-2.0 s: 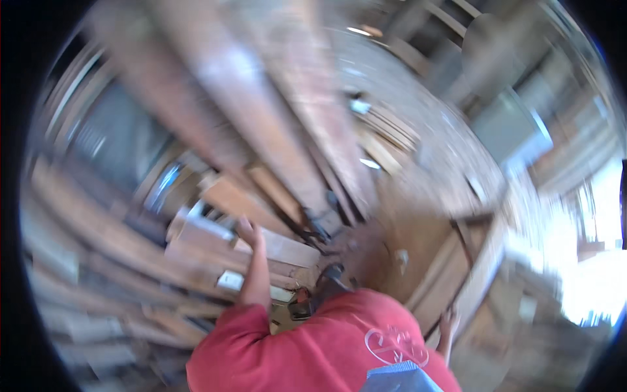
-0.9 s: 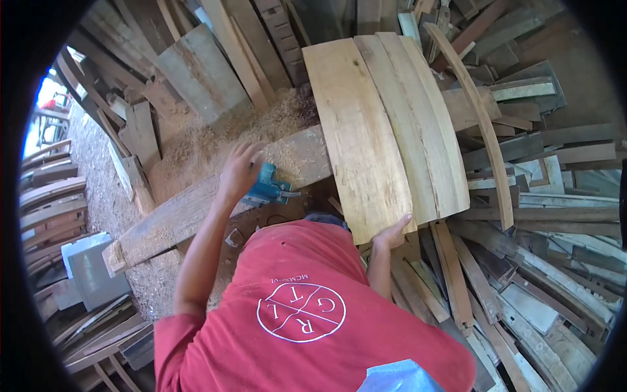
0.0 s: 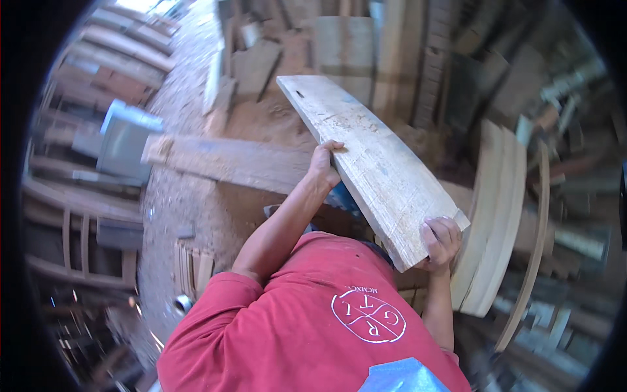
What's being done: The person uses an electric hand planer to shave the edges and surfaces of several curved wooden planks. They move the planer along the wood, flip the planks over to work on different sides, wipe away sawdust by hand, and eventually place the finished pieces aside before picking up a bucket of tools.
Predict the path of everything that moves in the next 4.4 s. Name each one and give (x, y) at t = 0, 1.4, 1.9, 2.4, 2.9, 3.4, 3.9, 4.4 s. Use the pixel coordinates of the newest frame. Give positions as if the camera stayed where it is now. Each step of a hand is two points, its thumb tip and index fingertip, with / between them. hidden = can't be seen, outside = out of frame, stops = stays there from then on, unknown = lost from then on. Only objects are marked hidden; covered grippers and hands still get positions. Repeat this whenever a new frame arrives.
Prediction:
wide light wooden plank: (377, 167) (297, 153) (286, 152) (288, 149) (297, 139) (299, 130) (287, 124) (324, 129)
left hand: (341, 143)/(349, 139) (324, 144)/(287, 155) (313, 139)/(278, 152) (279, 157)/(267, 173) (362, 131)/(340, 119) (361, 175)/(349, 160) (340, 182)/(337, 171) (218, 112)/(209, 114)
right hand: (412, 247)/(425, 227) (404, 191)/(397, 165) (378, 176)/(383, 165) (381, 175)/(379, 148) (394, 154)/(394, 125) (355, 153)/(358, 130) (348, 124)/(356, 114) (395, 161)/(394, 154)

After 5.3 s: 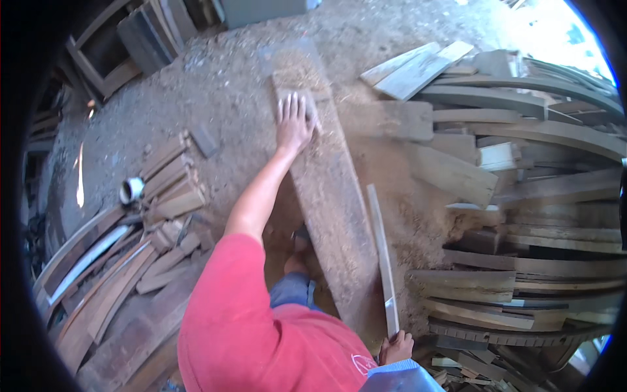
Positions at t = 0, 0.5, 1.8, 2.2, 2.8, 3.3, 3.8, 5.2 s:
wide light wooden plank: (384, 260) (405, 250) (349, 192) (345, 186) (353, 214) stops
blue electric hand planer: hidden hidden hidden hidden (380, 356) (388, 357) (390, 358) (366, 237)
left hand: (312, 117)/(299, 96) (367, 163)/(354, 145) (249, 253)/(245, 248) (262, 218)/(259, 213) (328, 309)/(334, 297) (345, 345)/(363, 343) (331, 334)/(335, 323) (344, 322)/(355, 316)
right hand: (385, 341)/(396, 338) (396, 345)/(404, 344) (364, 306)/(375, 301) (361, 300)/(377, 293) (381, 364)/(394, 364) (384, 373)/(391, 370) (395, 378)/(403, 373) (379, 253)/(387, 235)

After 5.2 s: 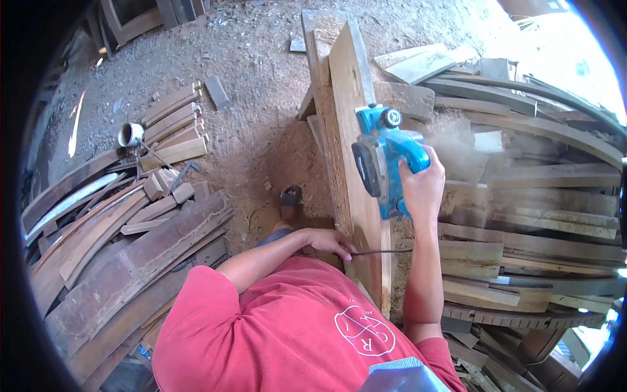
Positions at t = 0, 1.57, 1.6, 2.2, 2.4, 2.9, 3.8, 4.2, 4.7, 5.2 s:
blue electric hand planer: (387, 160) (389, 293) (392, 304) (390, 339) (389, 327) (389, 302) (384, 172) (376, 101) (366, 42) (399, 104)
left hand: (350, 262)/(359, 259) (326, 270)/(334, 267) (327, 270)/(334, 268) (386, 314)/(388, 303) (354, 268)/(364, 252) (352, 276)/(364, 256) (350, 297)/(361, 291) (347, 245)/(357, 238) (342, 198)/(355, 179) (322, 254)/(328, 257)
right hand: (406, 160)/(412, 147) (400, 302)/(409, 290) (398, 319)/(409, 306) (398, 352)/(407, 340) (398, 339)/(405, 328) (400, 314)/(406, 304) (403, 162)/(405, 153) (392, 92)/(396, 90) (384, 9)/(392, 11) (418, 101)/(418, 96)

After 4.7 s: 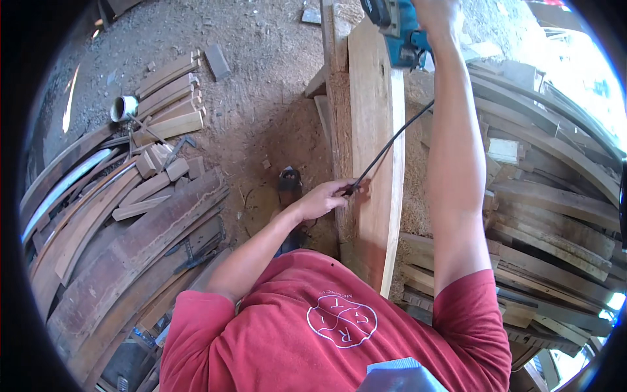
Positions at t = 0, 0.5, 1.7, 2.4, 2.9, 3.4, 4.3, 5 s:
wide light wooden plank: (377, 142) (377, 142) (379, 89) (402, 74) (396, 80) (365, 135) (372, 170) (375, 149)
blue electric hand planer: (397, 27) (431, 117) (372, 281) (371, 277) (372, 285) (397, 332) (411, 166) (403, 246)
left hand: (348, 203)/(364, 182) (319, 251)/(325, 252) (407, 306)/(400, 266) (432, 312)/(430, 268) (422, 321)/(420, 271) (375, 274)/(364, 253) (373, 286)/(363, 258) (377, 288)/(367, 259)
right hand: outside (455, 120)/(455, 112) (369, 290)/(375, 283) (371, 284)/(375, 280) (372, 291)/(376, 287) (398, 342)/(400, 341) (438, 152)/(440, 151) (419, 254)/(424, 240)

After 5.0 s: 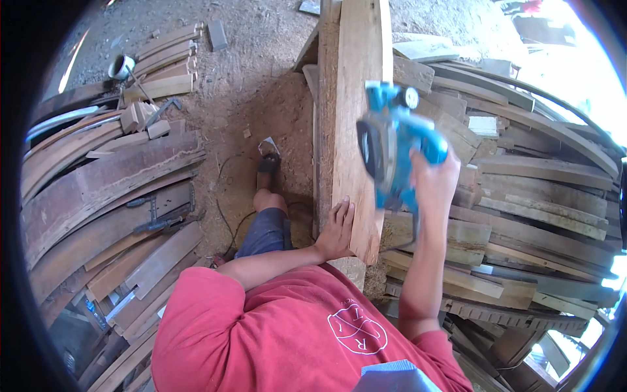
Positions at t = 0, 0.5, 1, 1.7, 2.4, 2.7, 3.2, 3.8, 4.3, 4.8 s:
wide light wooden plank: (358, 113) (362, 150) (359, 153) (361, 112) stops
blue electric hand planer: (397, 145) (401, 77) (378, 275) (394, 168) (390, 14) outside outside (396, 289) (353, 274) (359, 301)
left hand: (361, 248)/(350, 204) (360, 250)/(349, 205) (354, 247)/(350, 201) (337, 265)/(334, 250) (333, 203)/(343, 208) (337, 143)/(351, 138) (313, 163)/(330, 167) (307, 220)/(315, 216) (289, 208)/(298, 201) (265, 212)/(273, 206)
right hand: (416, 152)/(418, 139) (416, 33)/(417, 42) (387, 302)/(401, 282) (414, 169)/(415, 159) (411, 20)/(413, 23) outside outside (398, 295)/(404, 290) (353, 279)/(358, 277) (355, 262)/(377, 249)

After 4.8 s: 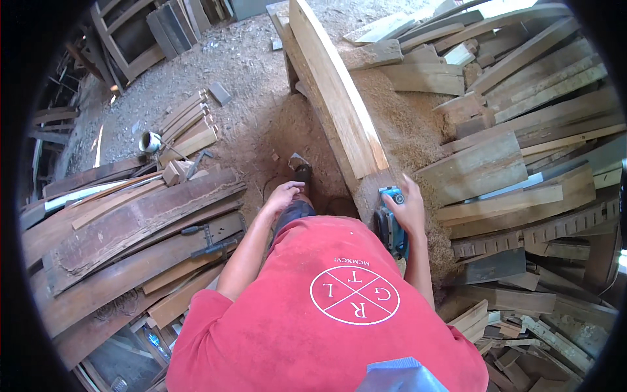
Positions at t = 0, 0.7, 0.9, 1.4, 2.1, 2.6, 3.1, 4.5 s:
wide light wooden plank: (339, 88) (340, 106) (336, 109) (345, 106) (350, 113) (336, 111) (332, 80) (339, 101)
blue electric hand planer: (392, 221) (392, 221) (392, 221) (392, 221) (392, 221) (392, 221) (392, 221) (393, 200)
left hand: (297, 189)/(304, 184) (308, 136)/(324, 127) (329, 146)/(322, 129) (363, 165)/(341, 137) (367, 143)/(332, 119) (367, 149)/(336, 125) (355, 89)/(324, 74) (349, 192)/(352, 168)
right hand: (387, 196)/(403, 178) (395, 172)/(384, 163) (382, 196)/(367, 189) (345, 209)/(365, 171) (366, 230)/(378, 208) (372, 231)/(381, 211) (359, 171)/(365, 153) (408, 212)/(420, 187)

